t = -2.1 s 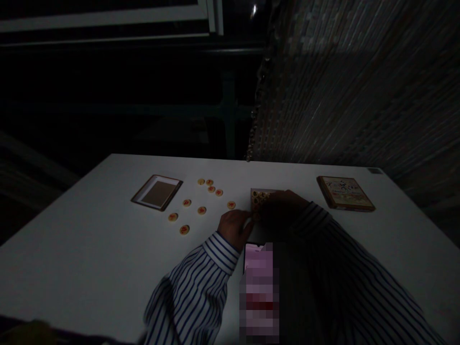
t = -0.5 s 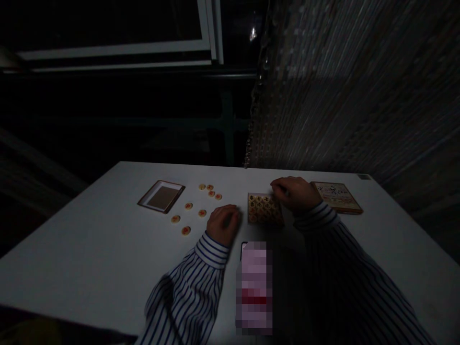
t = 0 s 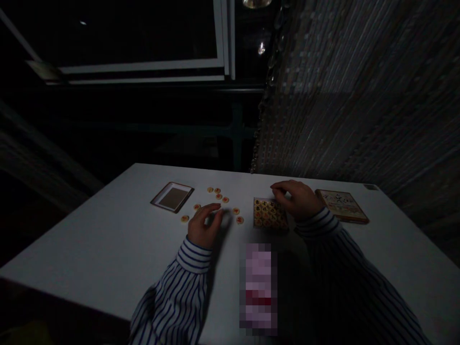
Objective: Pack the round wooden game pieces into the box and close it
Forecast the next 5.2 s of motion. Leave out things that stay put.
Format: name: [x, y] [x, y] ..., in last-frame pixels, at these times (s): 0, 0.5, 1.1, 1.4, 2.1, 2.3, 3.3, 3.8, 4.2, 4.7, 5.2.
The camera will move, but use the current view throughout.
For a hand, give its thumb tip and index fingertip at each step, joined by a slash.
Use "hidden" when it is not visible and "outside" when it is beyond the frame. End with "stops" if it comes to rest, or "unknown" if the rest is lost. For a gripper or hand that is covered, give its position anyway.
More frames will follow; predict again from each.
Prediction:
round wooden game piece with red character: [185, 218] [185, 218] [186, 218] [186, 218] [187, 219] [187, 219] [184, 214] [196, 212] [208, 211] [222, 208] [233, 205]
left hand: [220, 213]/[220, 207] [189, 216]/[187, 211] [184, 219]/[183, 212] [187, 222]/[185, 215] [188, 222]/[186, 214] [188, 221]/[186, 214] [187, 217]/[180, 209] [198, 215]/[193, 206] [211, 215]/[206, 205] [224, 212]/[219, 202] [233, 209]/[230, 199]
right hand: [276, 191]/[271, 189] [253, 194]/[249, 192] [214, 208]/[210, 206] [203, 213]/[200, 212] [201, 218]/[198, 216] [201, 219]/[197, 217] [202, 211]/[196, 207] [217, 206]/[212, 202] [230, 208]/[226, 203] [240, 209]/[236, 206] [246, 206]/[242, 206]

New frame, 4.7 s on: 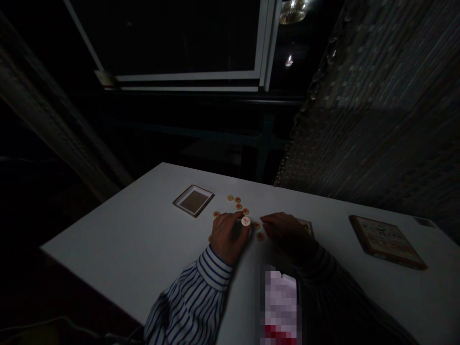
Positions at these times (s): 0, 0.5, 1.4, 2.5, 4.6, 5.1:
round wooden game piece with red character: [246, 221] [258, 220] [269, 228] [272, 228] [277, 235] [284, 235]
left hand: [247, 226]/[244, 214] [258, 224]/[256, 213] [270, 234]/[269, 222] [272, 230]/[271, 227] [274, 234]/[274, 233] [276, 238]/[274, 234]
right hand: [265, 225]/[260, 221] [271, 224]/[266, 222] [275, 227]/[270, 227] [275, 225]/[272, 226] unknown

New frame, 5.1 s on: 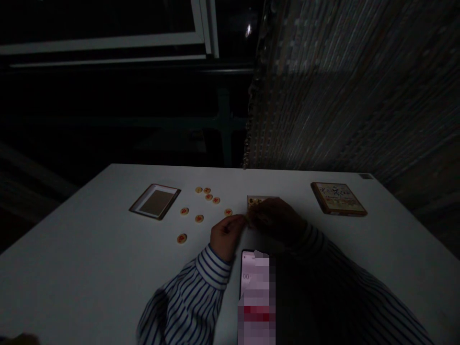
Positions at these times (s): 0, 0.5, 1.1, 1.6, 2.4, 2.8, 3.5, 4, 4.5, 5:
left hand: [245, 221]/[244, 217] [251, 232]/[255, 223] [250, 232]/[253, 224] stops
right hand: [252, 219]/[251, 217] [266, 210]/[263, 203] [273, 214]/[271, 206] [272, 216]/[273, 213] [272, 219]/[274, 216] [271, 220]/[274, 217] [270, 221]/[273, 218] [271, 220]/[273, 217] [278, 216]/[274, 210] [286, 204]/[283, 203]

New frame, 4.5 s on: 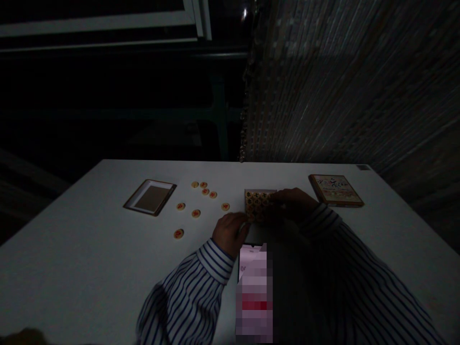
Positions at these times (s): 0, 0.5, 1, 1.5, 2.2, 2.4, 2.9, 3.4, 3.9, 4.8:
round wooden game piece with red character: [226, 207] [226, 207] [226, 207] [226, 207] [226, 207] [226, 206] [225, 206] [225, 206] [224, 203] [239, 208]
left hand: [247, 226]/[249, 218] [246, 225]/[248, 218] [249, 229]/[253, 225] [224, 211]/[225, 206] [225, 205]/[226, 199] [225, 206]/[226, 201] [225, 209]/[227, 202] [225, 209]/[227, 202] [226, 206]/[224, 199] [241, 212]/[237, 203]
right hand: [275, 209]/[272, 203] [283, 196]/[280, 196] [282, 196]/[281, 197] [279, 197]/[277, 197] [257, 197]/[257, 195] [260, 201]/[259, 196] [259, 200]/[257, 195] [260, 199]/[257, 195] [262, 196]/[259, 193] [269, 204]/[266, 202]

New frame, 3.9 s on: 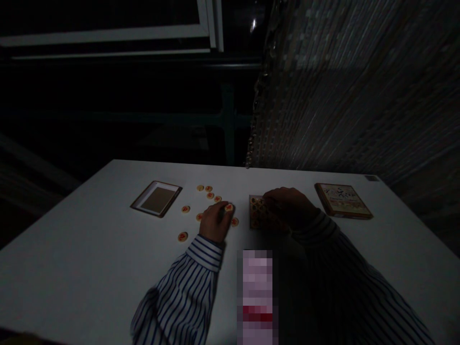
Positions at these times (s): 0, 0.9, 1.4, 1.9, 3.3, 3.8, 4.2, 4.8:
round wooden game piece with red character: [229, 208] [245, 214] [257, 211] [257, 215] [258, 212] [259, 213] [262, 210] [279, 200]
left hand: [231, 211]/[228, 204] [246, 218]/[242, 208] [257, 215]/[255, 205] [258, 219]/[254, 209] [257, 217]/[254, 212] [255, 215]/[253, 211] [255, 214]/[252, 211] [255, 221]/[256, 215]
right hand: [267, 203]/[264, 200] [274, 211]/[272, 210] [278, 212]/[276, 211] [265, 217]/[262, 215] [262, 215]/[259, 216] [259, 220]/[257, 215] [261, 216]/[261, 214] [282, 205]/[277, 195]

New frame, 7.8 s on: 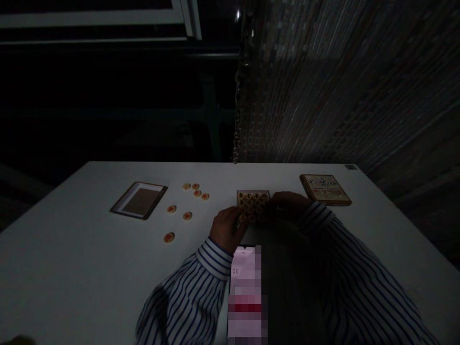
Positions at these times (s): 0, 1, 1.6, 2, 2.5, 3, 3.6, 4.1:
left hand: [244, 220]/[244, 210] [244, 220]/[243, 210] [244, 220]/[245, 210] [230, 216]/[228, 206] [197, 210]/[195, 202] [189, 214]/[185, 206] [193, 219]/[188, 212] [192, 217]/[188, 213]
right hand: [272, 212]/[269, 211] [277, 198]/[270, 196] [276, 194]/[269, 192] [275, 190]/[268, 184] [270, 188]/[264, 182] [239, 194]/[233, 189] [204, 215]/[202, 210] [203, 220]/[200, 217]

